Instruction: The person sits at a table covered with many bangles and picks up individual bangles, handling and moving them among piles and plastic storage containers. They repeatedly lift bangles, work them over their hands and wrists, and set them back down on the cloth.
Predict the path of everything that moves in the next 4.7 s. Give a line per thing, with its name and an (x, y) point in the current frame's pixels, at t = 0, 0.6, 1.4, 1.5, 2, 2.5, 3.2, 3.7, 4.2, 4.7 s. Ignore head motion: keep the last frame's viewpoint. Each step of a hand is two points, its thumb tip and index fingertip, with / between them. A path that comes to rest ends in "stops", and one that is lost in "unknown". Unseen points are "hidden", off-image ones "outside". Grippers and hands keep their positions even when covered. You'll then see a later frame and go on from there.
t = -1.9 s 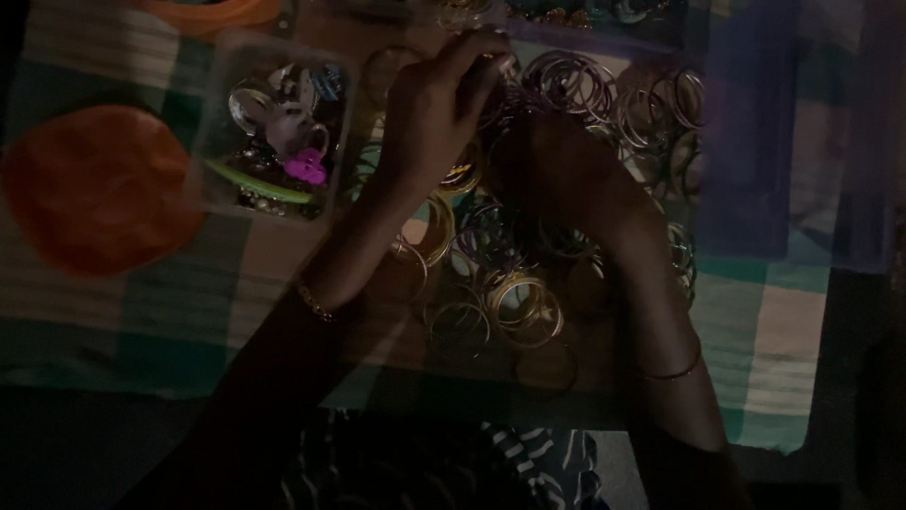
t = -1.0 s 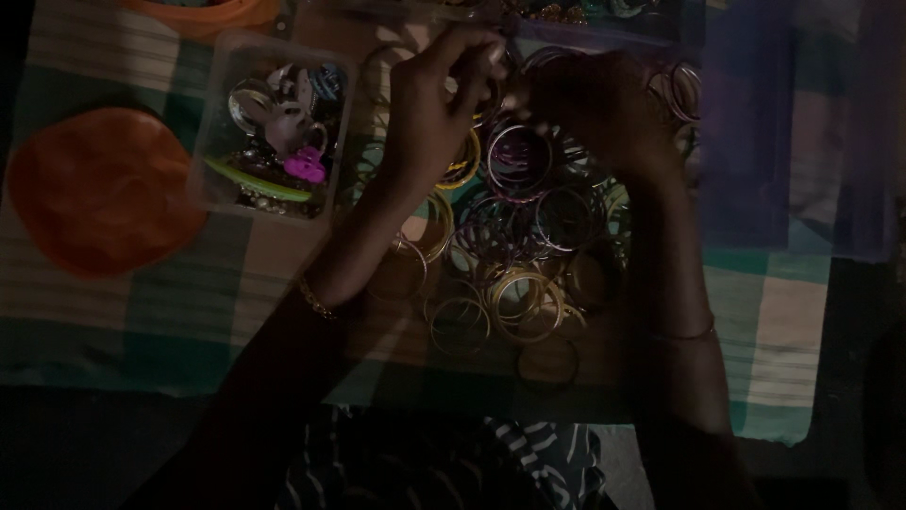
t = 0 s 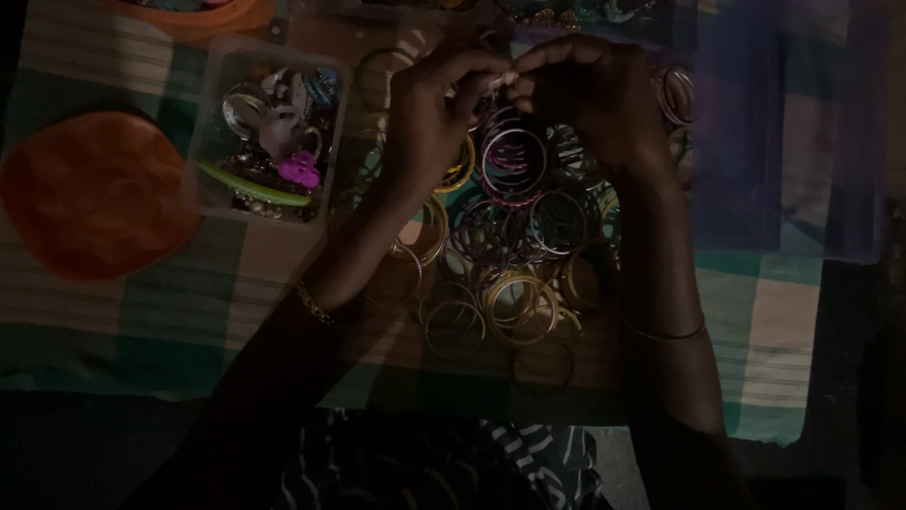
shiny silver-pink bangle: (514, 159) (514, 159) (514, 159) (514, 159) (514, 159) (514, 159) (514, 159) (514, 159) (503, 186) (543, 233)
small pale earring: (508, 76) (541, 36) hidden hidden hidden hidden hidden hidden hidden hidden
left hand: (498, 76)/(501, 65) (468, 55)/(472, 38) (487, 70)/(488, 60) (511, 89)/(510, 76) (533, 130)/(531, 115) (536, 134)/(536, 106) (541, 146)/(504, 157) (540, 139)/(529, 133) (525, 140)/(545, 115) (538, 163)/(553, 134)
right hand: (528, 86)/(521, 65) (557, 44)/(555, 27) (546, 104)/(543, 81) (544, 138)/(532, 124) (593, 140)/(596, 133) (583, 157)/(587, 130) (584, 148)/(588, 145) (592, 137)/(593, 139) (591, 127)/(588, 101) (596, 155)/(594, 137)

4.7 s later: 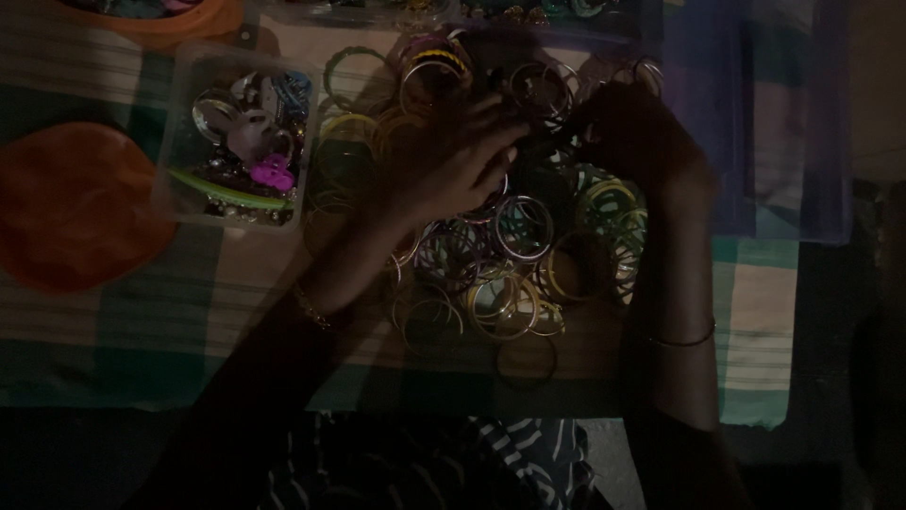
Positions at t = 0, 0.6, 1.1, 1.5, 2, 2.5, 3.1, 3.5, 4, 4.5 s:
thin silver bangles: (541, 89) (542, 82) (561, 103) (558, 96) (553, 75) (551, 75) hidden hidden hidden hidden
left hand: (511, 159)/(524, 130) (512, 152)/(506, 127) (510, 146)/(497, 140) (473, 101)/(492, 67) (469, 103)/(487, 76) (472, 101)/(488, 76) (471, 88)/(478, 64) (468, 86)/(477, 54) (456, 68)/(457, 49) (451, 65)/(451, 49)
right hand: (570, 149)/(567, 132) (583, 106)/(589, 99) (608, 110)/(589, 106) (562, 93)/(557, 81) (536, 100)/(533, 93) (530, 106)/(532, 96) (549, 96)/(541, 87) (531, 73)/(525, 56) (527, 72)/(516, 56) (519, 72)/(515, 55)

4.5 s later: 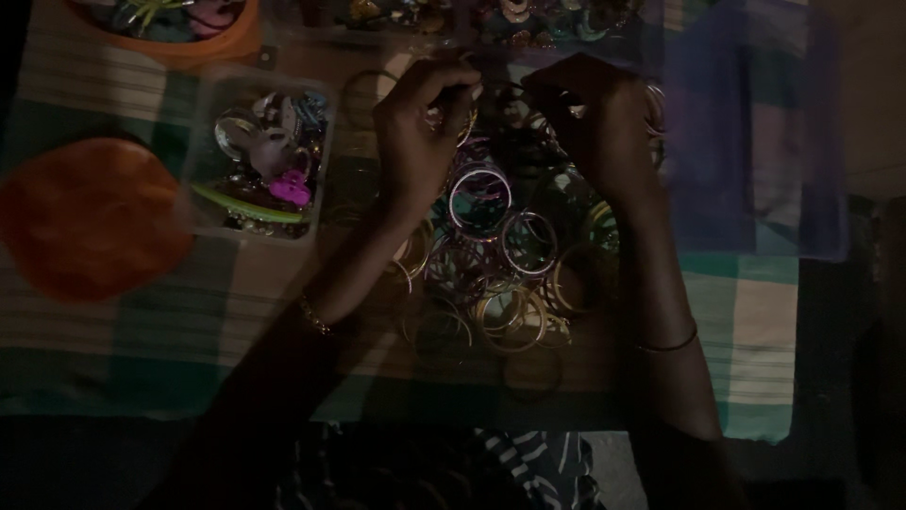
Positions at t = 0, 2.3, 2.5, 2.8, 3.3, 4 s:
left hand: (470, 87)/(471, 73) (396, 49)/(384, 9) (405, 56)/(402, 20) (440, 69)/(448, 44) (450, 74)/(460, 46) (486, 81)/(489, 47)

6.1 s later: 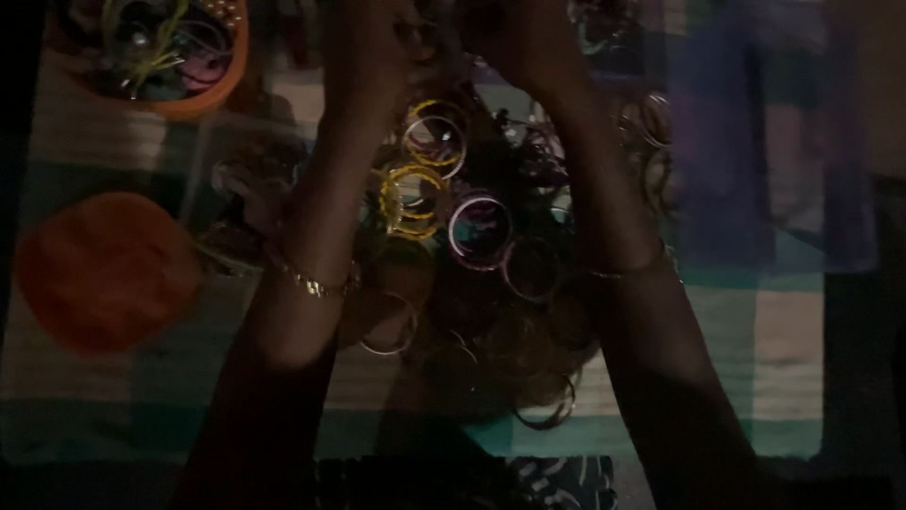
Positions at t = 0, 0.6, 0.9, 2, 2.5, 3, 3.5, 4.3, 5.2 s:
small dark hair clip: hidden (522, 126) (522, 119) (501, 89) hidden hidden hidden hidden hidden
left hand: (399, 22)/(407, 21) (497, 132)/(500, 123) (501, 120)/(508, 98) (515, 101)/(504, 69) unknown
right hand: (463, 12)/(472, 1) (548, 118)/(559, 111) (544, 133)/(548, 126) (552, 96)/(544, 73) (544, 96)/(542, 82) (546, 93)/(547, 84) (555, 85)/(552, 81) (560, 132)/(565, 126) (564, 123)/(599, 114)

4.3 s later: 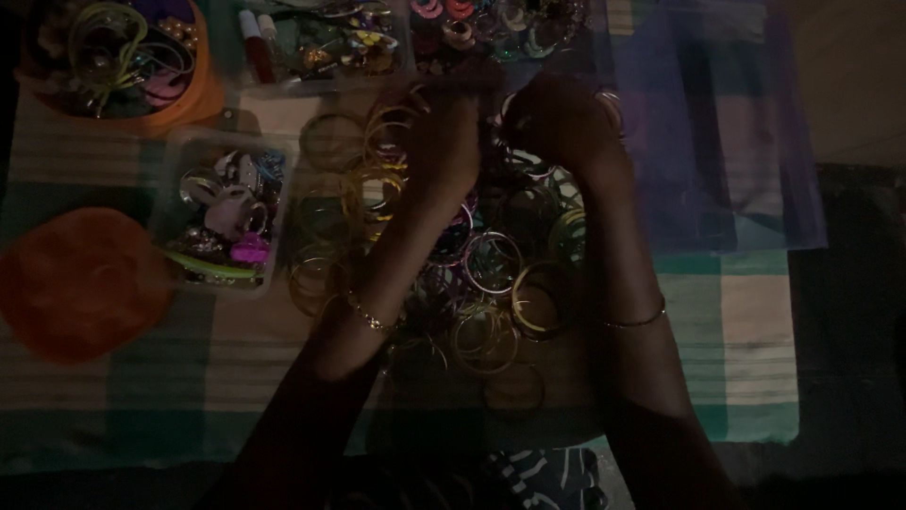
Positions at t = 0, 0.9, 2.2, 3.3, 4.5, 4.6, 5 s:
left hand: (464, 126)/(466, 113) (474, 147)/(472, 154) (457, 117)/(450, 105) unknown
right hand: (509, 132)/(514, 127) (513, 124)/(545, 113) (530, 70)/(521, 69) (530, 47)/(520, 39) (529, 52)/(522, 42) (529, 59)/(523, 55) (510, 98)/(515, 93)

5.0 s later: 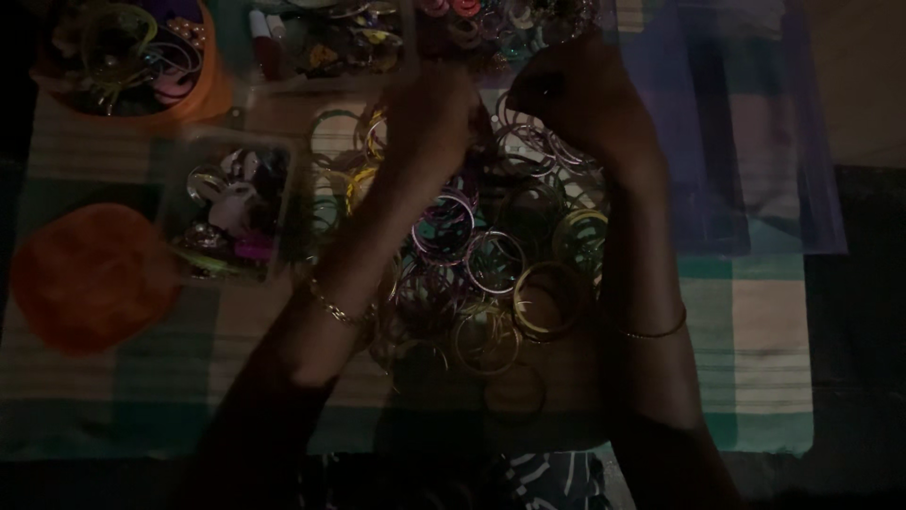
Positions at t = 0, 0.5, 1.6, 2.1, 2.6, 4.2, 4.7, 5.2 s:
small metallic trinket: hidden (492, 126) (480, 110) (470, 73) (459, 67) hidden hidden hidden
left hand: (465, 102)/(465, 113) (471, 132)/(476, 126) (483, 118)/(464, 94) (462, 58)/(464, 43) (431, 69)/(426, 57) unknown
right hand: (514, 93)/(519, 89) (503, 138)/(530, 131) (505, 140)/(512, 127) (494, 101)/(492, 99) (504, 68)/(492, 56) (513, 45)/(509, 31) (512, 43)/(517, 35) (529, 54)/(518, 51)

